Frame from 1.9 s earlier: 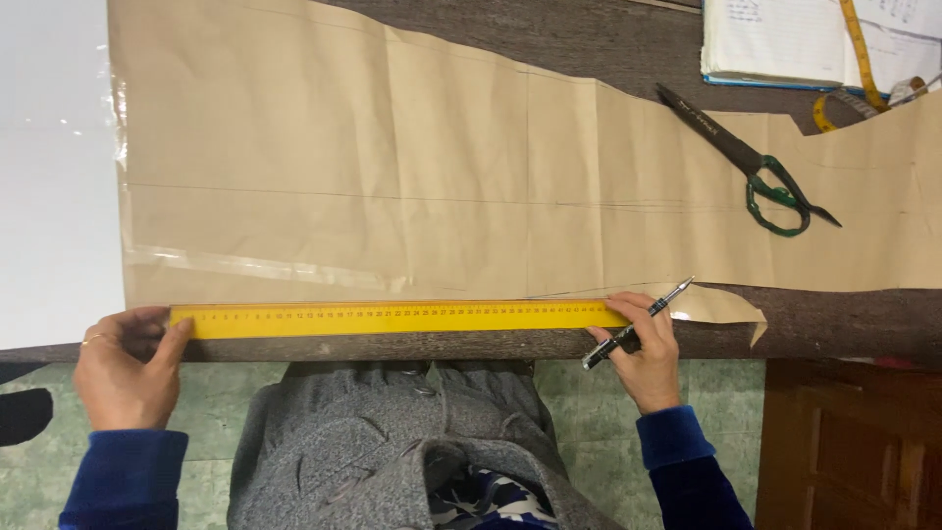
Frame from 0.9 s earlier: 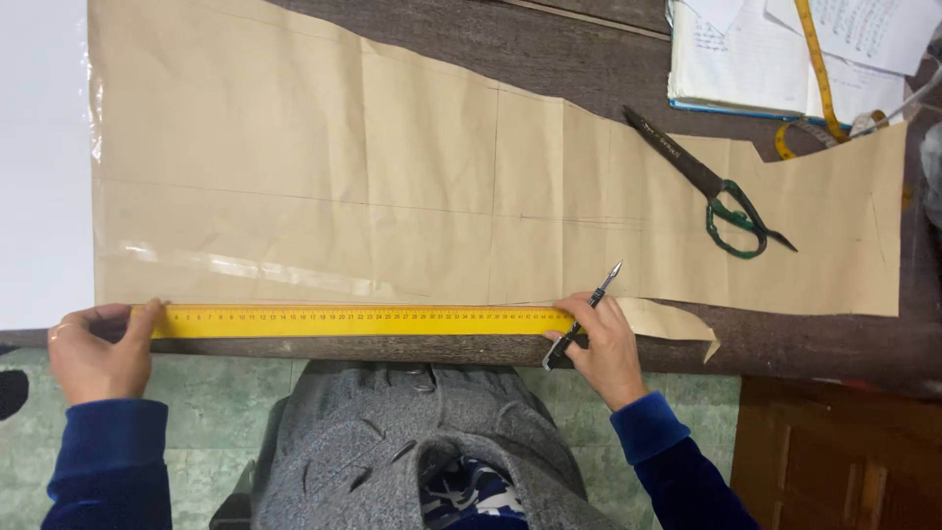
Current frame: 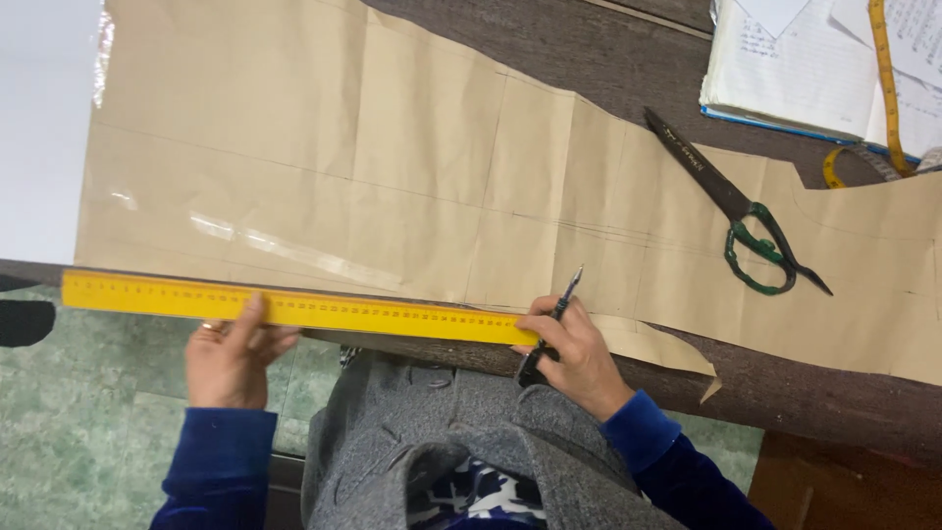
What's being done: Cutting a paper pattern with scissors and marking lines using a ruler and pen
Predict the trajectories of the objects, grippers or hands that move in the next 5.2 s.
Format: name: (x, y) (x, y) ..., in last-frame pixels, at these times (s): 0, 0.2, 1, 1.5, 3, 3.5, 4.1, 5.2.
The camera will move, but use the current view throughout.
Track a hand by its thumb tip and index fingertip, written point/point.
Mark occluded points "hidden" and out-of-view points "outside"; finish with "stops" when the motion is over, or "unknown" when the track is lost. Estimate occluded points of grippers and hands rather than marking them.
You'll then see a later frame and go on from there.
black pen: (552, 324) (553, 321) (647, 302) (635, 321) (583, 319) (517, 307) (489, 300) (440, 293)
left hand: (259, 303)/(260, 313) (301, 304)/(294, 308) (287, 311)/(283, 326) (286, 309)/(281, 325) (297, 292)/(280, 301) stops
right hand: (518, 347)/(518, 325) (522, 339)/(524, 314) (613, 295)/(601, 289) (597, 316)/(591, 311) (545, 311)/(534, 308) (480, 305)/(469, 302) (450, 300)/(439, 299) (406, 291)/(396, 292)

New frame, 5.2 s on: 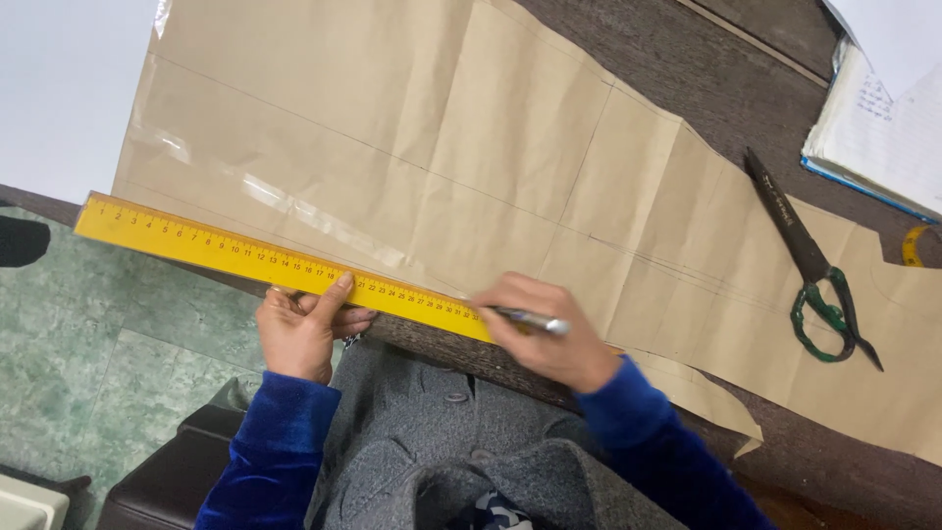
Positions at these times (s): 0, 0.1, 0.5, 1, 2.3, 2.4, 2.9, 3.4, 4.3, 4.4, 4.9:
yellow ruler: (365, 290) (364, 291) (343, 330) (340, 306) (358, 304) stops
black pen: (520, 317) (577, 317) (724, 365) (726, 368) (703, 387) (703, 386) (690, 383) (691, 385) (697, 384) (693, 382) (639, 370)
left hand: (348, 279)/(330, 285) (347, 280)/(330, 285) (305, 318)/(300, 328) (312, 296)/(297, 313) (339, 293)/(330, 304) (338, 293)/(329, 301) (336, 292)/(323, 301) stops
right hand: (483, 309)/(471, 307) (536, 317)/(528, 316) (682, 338)/(667, 332) (696, 346)/(689, 341) (674, 372)/(662, 367) (672, 371)/(660, 367) (661, 370)/(651, 364) (664, 366)/(650, 362) (667, 365)/(655, 362) (662, 365)/(650, 362) (609, 354)/(600, 349)

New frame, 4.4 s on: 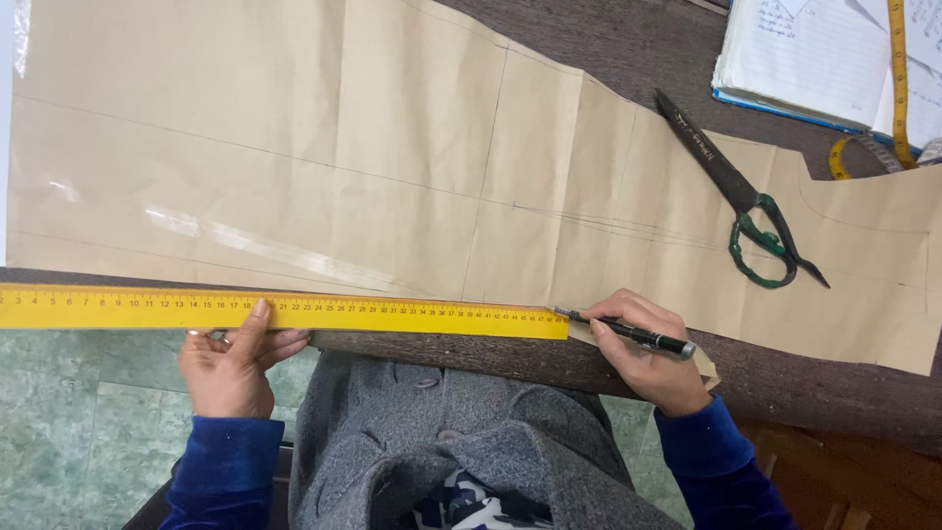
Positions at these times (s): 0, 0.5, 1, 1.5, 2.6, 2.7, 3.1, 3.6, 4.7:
yellow ruler: (291, 311) (292, 307) (296, 304) (299, 300) (300, 300) (301, 298) (307, 307) (47, 331) outside
black pen: (626, 330) (569, 328) (533, 324) (480, 313) (450, 311) (430, 308) (490, 280) (679, 281) (565, 143)
left hand: (266, 302)/(250, 314) (268, 300)/(248, 311) (269, 294)/(252, 306) (271, 288)/(253, 300) (269, 289)/(252, 301) (270, 288)/(253, 300) (260, 298)/(247, 306) outside (129, 46)/(151, 37)
right hand: (595, 319)/(583, 318) (538, 317)/(529, 314) (502, 317)/(492, 314) (448, 309)/(436, 308) (413, 309)/(403, 305) (394, 308)/(383, 304) (449, 285)/(446, 294) (650, 263)/(641, 249) (563, 163)/(568, 142)

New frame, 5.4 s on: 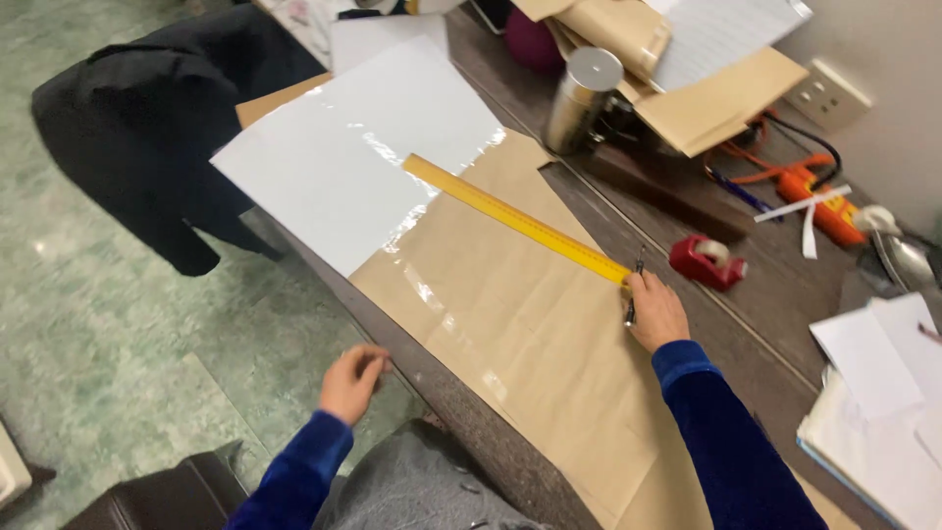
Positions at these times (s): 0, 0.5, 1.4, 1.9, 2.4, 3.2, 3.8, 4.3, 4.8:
yellow ruler: (515, 219) (516, 226) (287, 165) (181, 162) (232, 154) (382, 241) (336, 212) (337, 222) (341, 226)
black pen: (634, 291) (636, 284) (528, 260) (512, 259) (510, 257) (572, 347) (432, 320) (435, 326) (437, 326)
brown paper pattern with white extension: (581, 375) (581, 375) (581, 375) (581, 375) (581, 375) (581, 375) (581, 375) (581, 375) (508, 306)
left hand: (382, 362)/(389, 357) (420, 359)/(429, 355) (267, 269)/(265, 269) (203, 257)/(209, 253) (228, 251)/(235, 242) (322, 191)/(318, 195) (305, 175)/(307, 177) (238, 150)/(236, 140) (282, 126)/(278, 118)
right hand: (629, 304)/(626, 285) (629, 297)/(621, 278) (510, 265)/(513, 248) (496, 266)/(499, 244) (494, 264)/(498, 246) (561, 337)/(567, 328) (429, 310)/(442, 300) (433, 318)/(446, 310) (432, 318)/(449, 312)

